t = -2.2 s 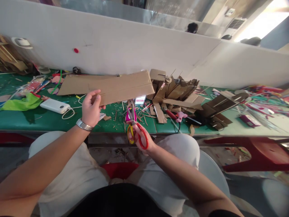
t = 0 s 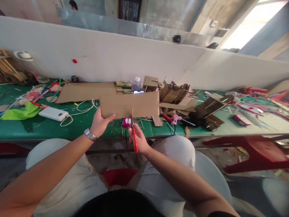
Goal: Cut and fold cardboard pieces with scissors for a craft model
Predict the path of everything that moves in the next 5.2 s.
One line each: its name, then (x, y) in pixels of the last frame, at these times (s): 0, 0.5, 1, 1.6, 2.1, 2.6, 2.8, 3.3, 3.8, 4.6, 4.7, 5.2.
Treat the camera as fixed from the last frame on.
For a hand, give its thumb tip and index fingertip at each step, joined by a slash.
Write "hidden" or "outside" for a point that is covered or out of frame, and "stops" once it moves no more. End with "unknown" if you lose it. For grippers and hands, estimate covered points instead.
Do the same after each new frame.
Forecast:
left hand: (117, 114)/(109, 107) (117, 115)/(110, 108) (117, 115)/(110, 107) (117, 115)/(110, 107) (117, 114)/(110, 107) (116, 114)/(110, 106) (116, 114)/(110, 107) (117, 115)/(100, 97) (118, 115)/(100, 95) (119, 118)/(105, 96) stops

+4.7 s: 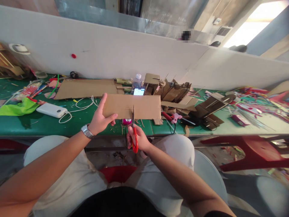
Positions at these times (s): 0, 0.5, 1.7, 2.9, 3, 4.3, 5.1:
printed cardboard strip: (132, 107) (132, 108) (132, 108) (133, 109) (132, 109) (133, 110) (107, 94)
left hand: (119, 116)/(106, 93) (118, 116)/(107, 93) (118, 115)/(107, 94) (119, 116)/(108, 94) (119, 117)/(108, 94) (118, 123)/(118, 100) (106, 110)/(111, 103)
right hand: (127, 126)/(127, 130) (129, 126)/(128, 131) (129, 125)/(128, 131) (128, 123)/(129, 129) (128, 123)/(129, 128) (121, 132)/(127, 133) (127, 130)/(125, 126)

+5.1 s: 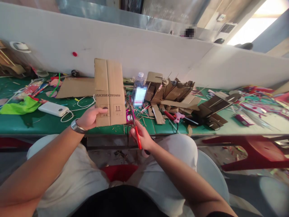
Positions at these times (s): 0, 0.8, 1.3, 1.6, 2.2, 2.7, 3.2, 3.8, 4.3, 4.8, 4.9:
red and yellow scissors: (135, 125) (131, 133) (128, 135) (126, 134) (126, 135) (126, 135) (126, 136) (126, 135) (125, 135) (130, 135) (123, 135)
printed cardboard strip: (110, 93) (116, 103) (117, 116) (117, 116) (117, 117) (117, 117) (117, 118) (118, 118) (118, 117) (122, 118) (113, 119)
left hand: (109, 110)/(114, 102) (107, 104)/(104, 103) (111, 115)/(109, 109) (112, 115)/(109, 111) (112, 114)/(109, 112) (111, 115)/(109, 113) (112, 117)/(110, 114) (113, 116)/(110, 112) stops
right hand: (129, 129)/(127, 125) (127, 136)/(122, 132) (124, 134)/(120, 137) (123, 134)/(121, 138) (123, 133)/(122, 138) (120, 134)/(122, 139) (122, 133)/(120, 140) (119, 134)/(123, 140) (118, 136)/(123, 140) (121, 133)/(121, 139) (121, 134)/(121, 140)

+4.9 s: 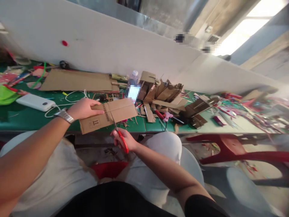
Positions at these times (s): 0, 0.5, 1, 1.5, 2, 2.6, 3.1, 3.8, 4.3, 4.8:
red and yellow scissors: (118, 131) (122, 131) (119, 130) (119, 130) (117, 120) (124, 115) (124, 119) stops
printed cardboard strip: (109, 115) (116, 115) (113, 114) (114, 116) (111, 104) (115, 102) (116, 110) (114, 110) stops
left hand: (108, 112)/(105, 107) (110, 114)/(108, 110) (108, 113)/(106, 108) (108, 115)/(107, 111) (105, 103)/(102, 98) (110, 106)/(110, 92) (110, 113)/(111, 99) (111, 112)/(109, 101) (110, 113)/(106, 109) (110, 113)/(105, 109)
right hand: (116, 130)/(116, 136) (115, 130)/(117, 135) (112, 126)/(115, 134) (112, 125)/(115, 134) (107, 115)/(112, 123) (115, 114)/(120, 120) (116, 118)/(121, 127) stops

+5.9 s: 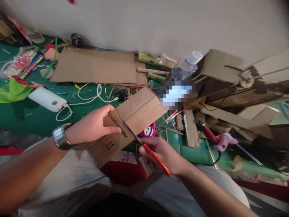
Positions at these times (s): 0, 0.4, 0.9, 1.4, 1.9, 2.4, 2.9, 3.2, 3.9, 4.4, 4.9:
red and yellow scissors: (143, 145) (142, 146) (142, 148) (145, 148) (143, 150) (146, 152) (146, 155) (149, 156) (151, 159) stops
printed cardboard strip: (126, 125) (127, 126) (127, 126) (132, 122) (132, 122) (131, 125) (132, 123) (130, 123) (125, 125) stops
left hand: (124, 128)/(117, 117) (123, 129)/(117, 118) (124, 131)/(117, 118) (125, 131)/(118, 114) (124, 131)/(119, 113) (124, 133)/(119, 115) (123, 135)/(117, 116) (123, 137)/(114, 117) stops
right hand: (136, 149)/(136, 155) (134, 151)/(141, 159) (132, 153)/(137, 157) (136, 155)/(140, 158) (134, 157)/(137, 155) (141, 157)/(138, 161) (139, 163)/(138, 163) (147, 161)/(137, 164) (152, 160)/(137, 168) (155, 161)/(137, 171) (152, 166)/(135, 166)

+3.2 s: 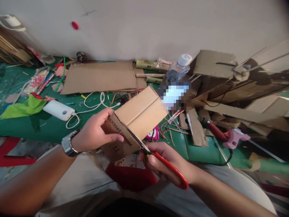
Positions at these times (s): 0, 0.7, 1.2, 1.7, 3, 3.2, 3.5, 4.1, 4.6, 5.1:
printed cardboard strip: (131, 125) (127, 127) (126, 128) (127, 127) (132, 132) (129, 133) stops
left hand: (126, 138)/(116, 121) (124, 140)/(114, 122) (125, 141)/(113, 122) (125, 140)/(115, 121) (128, 143)/(126, 115) (127, 143)/(125, 114) (127, 144)/(125, 115) (129, 141)/(125, 119) (129, 140)/(123, 121) (129, 139)/(122, 120)
right hand: (148, 158)/(141, 164) (152, 157)/(140, 167) (155, 157)/(141, 170) (152, 162)/(139, 165) (134, 161)/(138, 156) (134, 161)/(138, 158) (136, 160)/(138, 157) (138, 158)/(136, 159) (141, 153)/(139, 159) (140, 153)/(139, 160)

